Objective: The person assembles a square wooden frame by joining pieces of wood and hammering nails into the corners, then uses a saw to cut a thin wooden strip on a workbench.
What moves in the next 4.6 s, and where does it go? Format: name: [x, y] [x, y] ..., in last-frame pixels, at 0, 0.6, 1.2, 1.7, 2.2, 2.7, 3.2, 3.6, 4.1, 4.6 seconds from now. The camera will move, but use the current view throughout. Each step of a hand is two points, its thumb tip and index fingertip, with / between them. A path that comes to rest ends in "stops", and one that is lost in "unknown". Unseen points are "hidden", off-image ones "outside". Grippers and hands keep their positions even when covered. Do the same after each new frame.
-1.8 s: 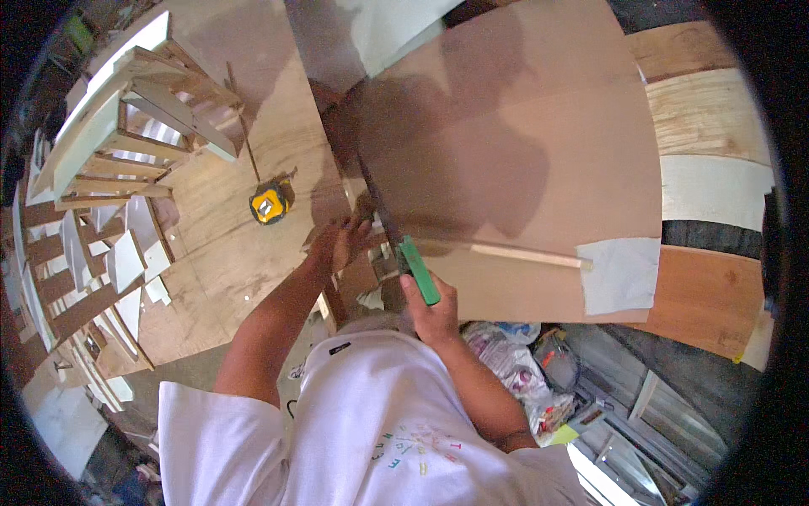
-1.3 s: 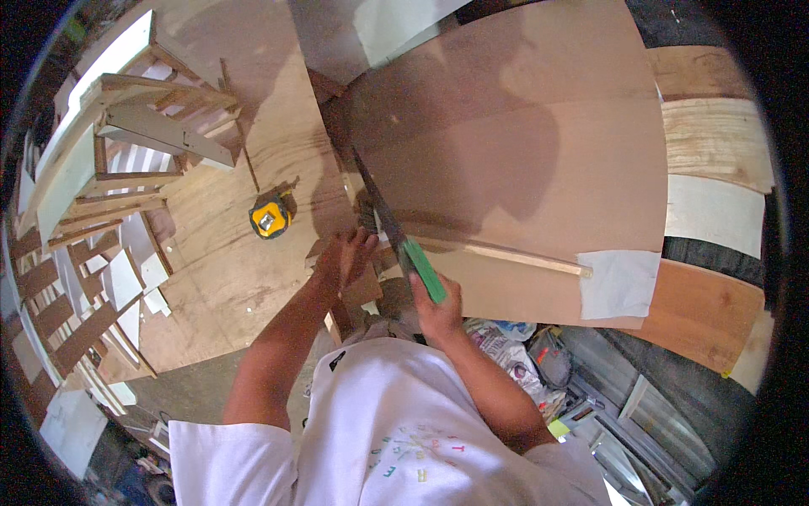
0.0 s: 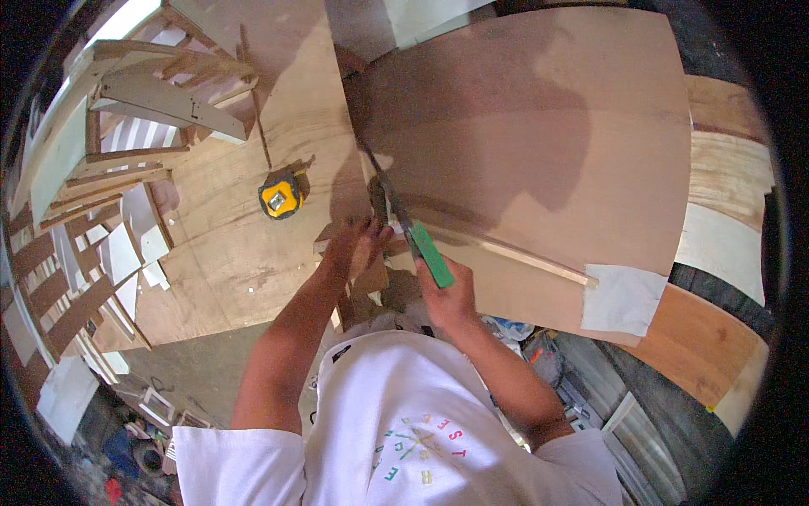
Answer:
hand saw with green handle: [408, 225] [390, 209] [412, 249] [409, 244] [416, 257] [411, 249] [397, 218] [405, 238] [397, 204] [391, 211]
right hand: [409, 267]/[418, 276] [404, 246]/[412, 256] [417, 282]/[424, 290] [418, 279]/[425, 289] [424, 290]/[429, 300] [420, 281]/[429, 292] [411, 256]/[417, 266] [417, 275]/[421, 285] [409, 247]/[414, 260] [406, 256]/[413, 264]

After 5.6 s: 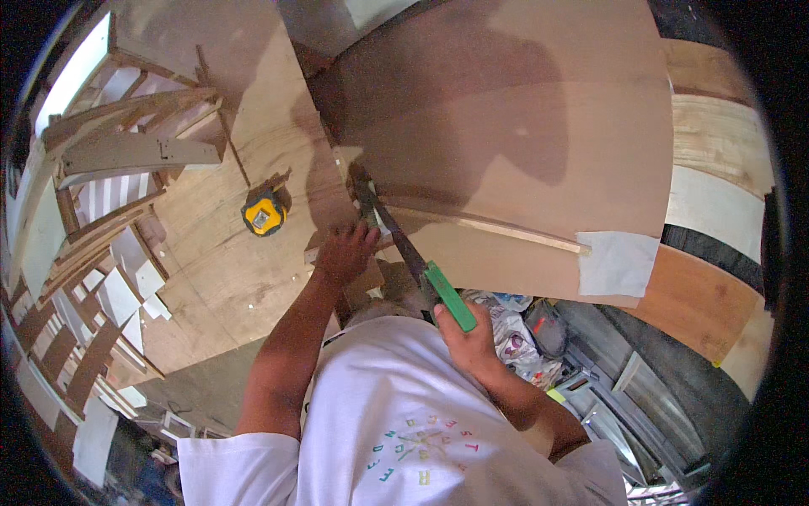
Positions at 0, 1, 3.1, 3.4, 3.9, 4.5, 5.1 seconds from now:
hand saw with green handle: [418, 263] [411, 247] [417, 261] [418, 262] [412, 269] [406, 251] [401, 281]
left hand: [367, 248]/[373, 229] [371, 243]/[376, 226] [367, 245]/[370, 227] [367, 243]/[368, 225] [360, 241]/[362, 224] [366, 250]/[366, 232] [348, 242]/[349, 228]
right hand: [431, 294]/[434, 305] [421, 289]/[429, 300] [433, 297]/[439, 313] [427, 296]/[434, 311] [416, 300]/[425, 308] [413, 289]/[422, 297] [412, 323]/[421, 332]

